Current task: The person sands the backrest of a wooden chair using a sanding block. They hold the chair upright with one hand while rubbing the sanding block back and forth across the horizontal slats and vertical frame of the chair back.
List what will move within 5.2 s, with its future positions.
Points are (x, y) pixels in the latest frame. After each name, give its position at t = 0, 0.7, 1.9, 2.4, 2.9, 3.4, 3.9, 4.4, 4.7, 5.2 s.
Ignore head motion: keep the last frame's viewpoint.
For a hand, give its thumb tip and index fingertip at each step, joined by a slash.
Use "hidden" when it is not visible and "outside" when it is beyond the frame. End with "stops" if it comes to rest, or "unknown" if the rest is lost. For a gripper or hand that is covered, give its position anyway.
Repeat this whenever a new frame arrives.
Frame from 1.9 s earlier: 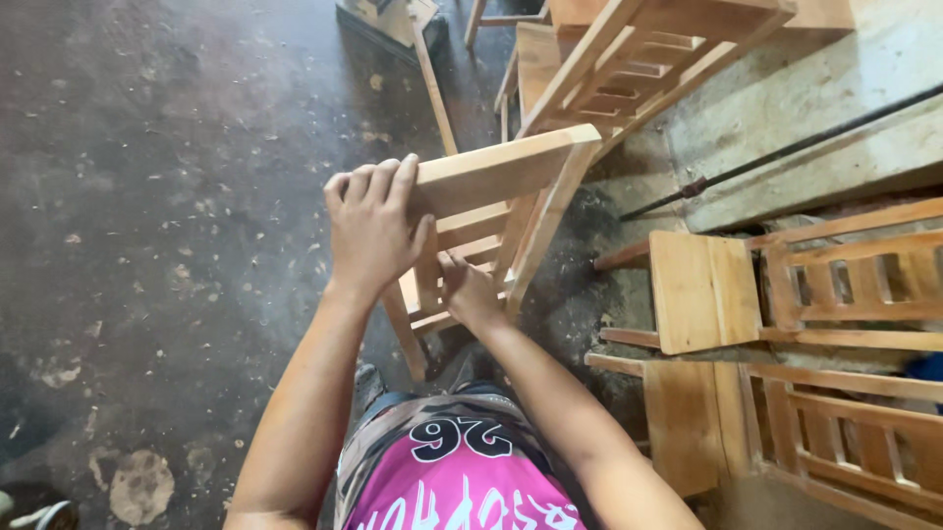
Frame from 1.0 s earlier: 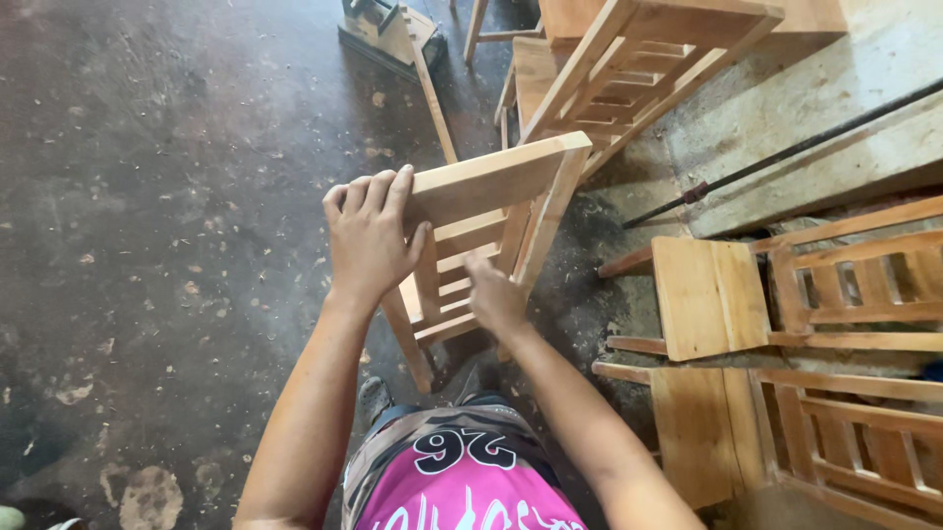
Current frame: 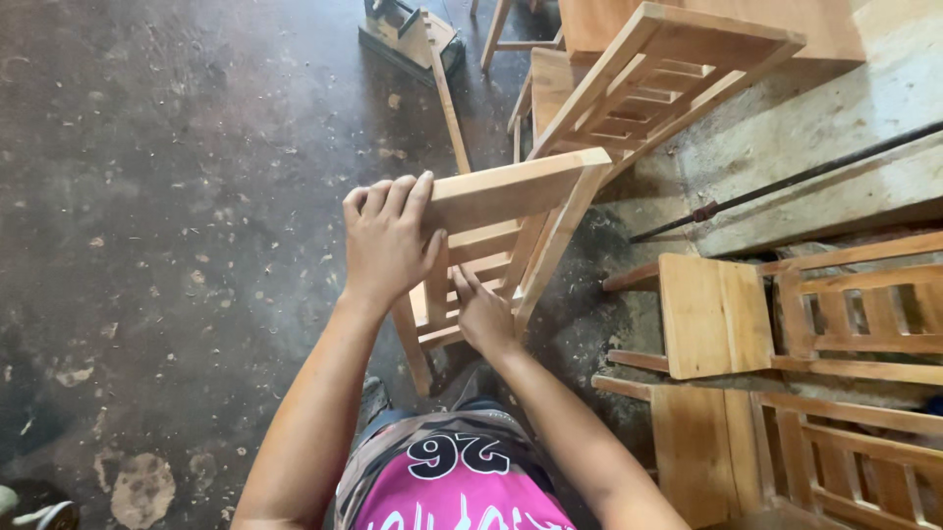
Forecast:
small sanding block: (458, 275) (492, 271) (477, 276) (483, 270) (474, 272) (461, 279) (501, 263) stops
right hand: (466, 295)/(457, 267) (490, 289)/(480, 257) (480, 292)/(472, 274) (494, 276)/(499, 275) (486, 281)/(481, 268) (477, 303)/(455, 269) (492, 281)/(487, 264) (503, 282)/(496, 255) stops

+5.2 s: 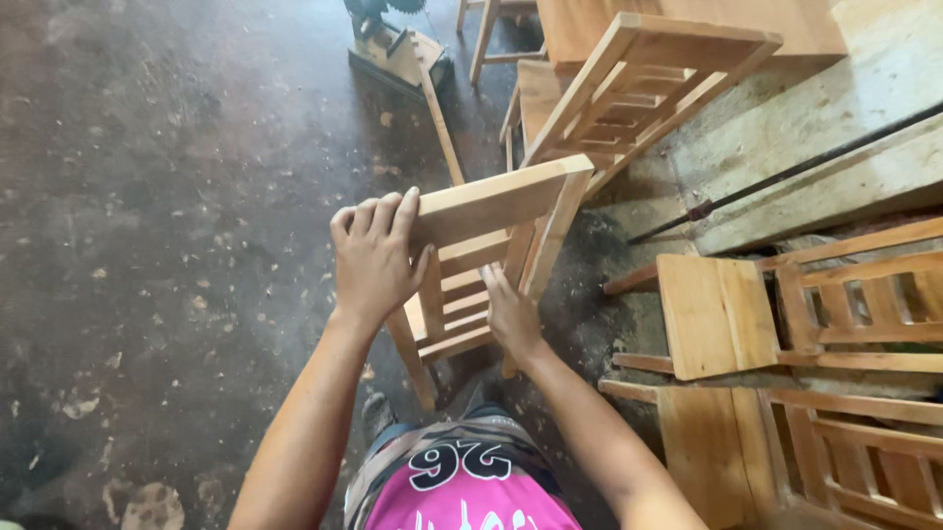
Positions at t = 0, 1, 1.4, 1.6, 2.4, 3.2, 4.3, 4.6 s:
small sanding block: (492, 274) (491, 271) (489, 274) (477, 288) (477, 281) (489, 275) stops
right hand: (493, 293)/(487, 264) (488, 295)/(479, 271) (479, 298)/(472, 279) (485, 296)/(474, 275) (492, 299)/(486, 281) (500, 303)/(488, 267) stops

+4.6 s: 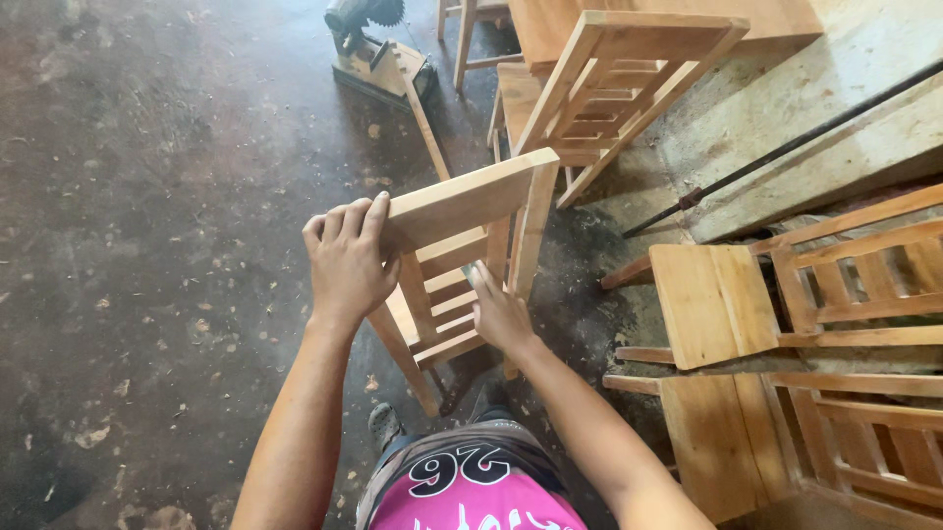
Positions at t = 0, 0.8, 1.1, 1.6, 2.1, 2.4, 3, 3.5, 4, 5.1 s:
small sanding block: (473, 275) (502, 322) (486, 301) (473, 276) (477, 275) (476, 277) (476, 276) (472, 294) (441, 293) (442, 290)
right hand: (478, 300)/(474, 264) (505, 335)/(499, 317) (494, 317)/(488, 295) (483, 290)/(471, 267) (490, 297)/(475, 270) (489, 294)/(474, 272) (484, 288)/(474, 271) (479, 301)/(475, 287) (444, 294)/(445, 288) (443, 295)/(443, 287)

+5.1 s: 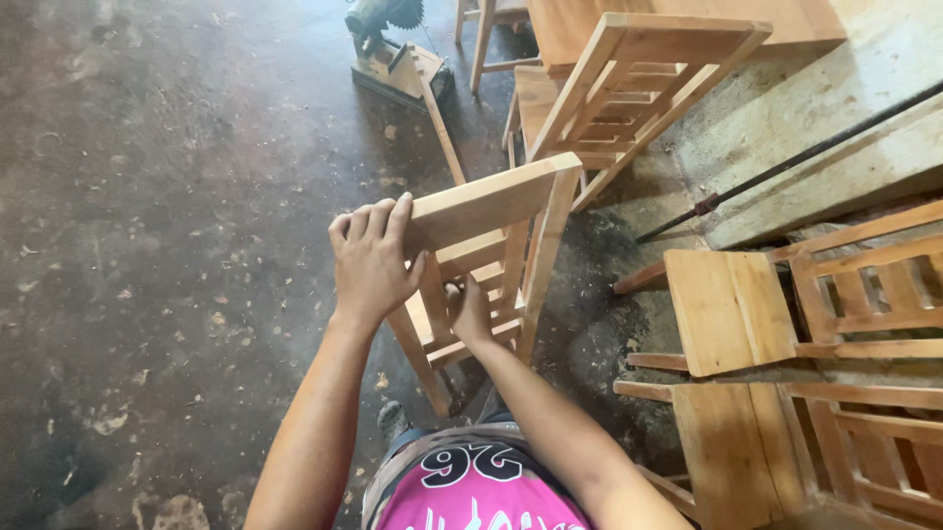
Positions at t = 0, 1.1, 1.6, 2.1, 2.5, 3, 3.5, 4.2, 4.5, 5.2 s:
small sanding block: (454, 289) (456, 290) (452, 288) (495, 341) (481, 306) (481, 309) (464, 262) (453, 263) stops
left hand: (423, 255)/(403, 197) (424, 250)/(406, 191) (422, 255)/(404, 197) (419, 249)/(400, 190) (433, 246)/(416, 186) (431, 243)/(420, 186) (436, 262)/(430, 245) (434, 247)/(422, 243) stops
right hand: (454, 293)/(455, 285) (457, 295)/(459, 294) (448, 287)/(448, 279) (498, 347)/(497, 347) (481, 310)/(490, 302) (486, 312)/(489, 302) (474, 272)/(473, 256) (466, 263)/(459, 260) (459, 266)/(455, 258) (439, 276)/(440, 258)

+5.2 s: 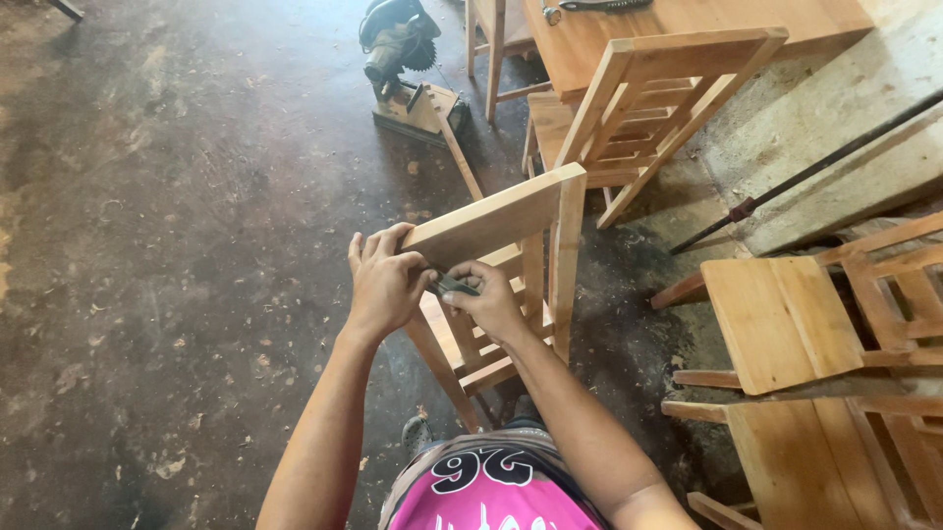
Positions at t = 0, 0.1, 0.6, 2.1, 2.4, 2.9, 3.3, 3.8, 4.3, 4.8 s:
small sanding block: (455, 284) (456, 285) (453, 277) (493, 300) (494, 301) (484, 312) (489, 306) (466, 321) (463, 335) (484, 339)
wooden chair with slatted back: (488, 291) (488, 292) (488, 295) (472, 289) (472, 288) (474, 290) (473, 279) (462, 285) stops
left hand: (432, 275)/(424, 268) (433, 278)/(425, 270) (434, 286)/(425, 280) (427, 256)/(402, 225) (434, 253)/(403, 239) (436, 253)/(406, 242) (412, 246)/(360, 210) (407, 302)/(387, 296) (409, 310)/(389, 300) (410, 311)/(391, 299)
right hand: (445, 295)/(445, 278) (444, 296)/(444, 277) (449, 288)/(450, 267) (498, 322)/(492, 303) (485, 314)/(486, 292) (485, 325)/(477, 306) (481, 312)/(478, 296) (474, 338)/(466, 318) (462, 340)/(465, 337) (475, 338)/(472, 323)

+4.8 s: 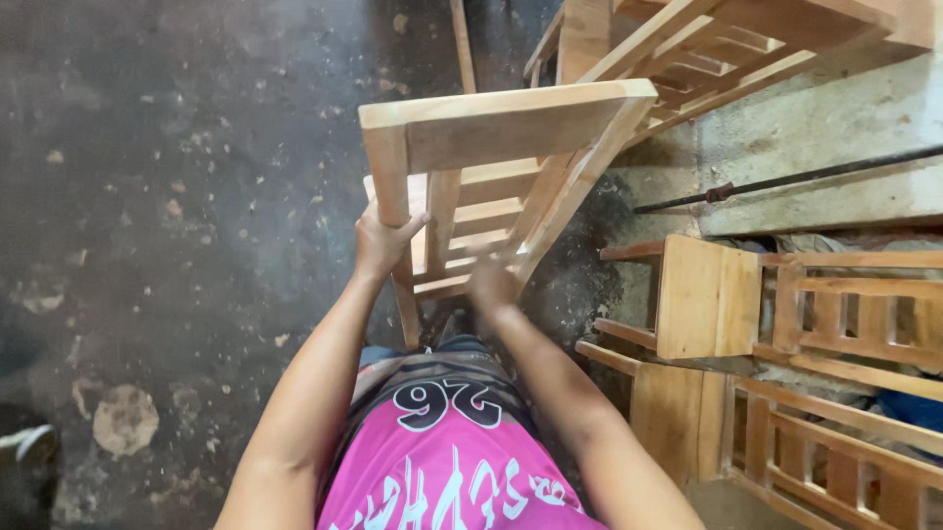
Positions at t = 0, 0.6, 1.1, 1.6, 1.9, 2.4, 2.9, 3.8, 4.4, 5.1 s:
small sanding block: (485, 261) (483, 248) (458, 250) (458, 244) (461, 251) (465, 249) (498, 244) (503, 232) (504, 247) (495, 239)
right hand: (477, 258)/(474, 240) (478, 258)/(473, 246) (451, 275)/(455, 243) (450, 260)/(454, 234) (459, 268)/(456, 239) (475, 268)/(473, 252) (486, 259)/(489, 238) (500, 250)/(496, 228) (513, 252)/(513, 246) (503, 244)/(513, 242)

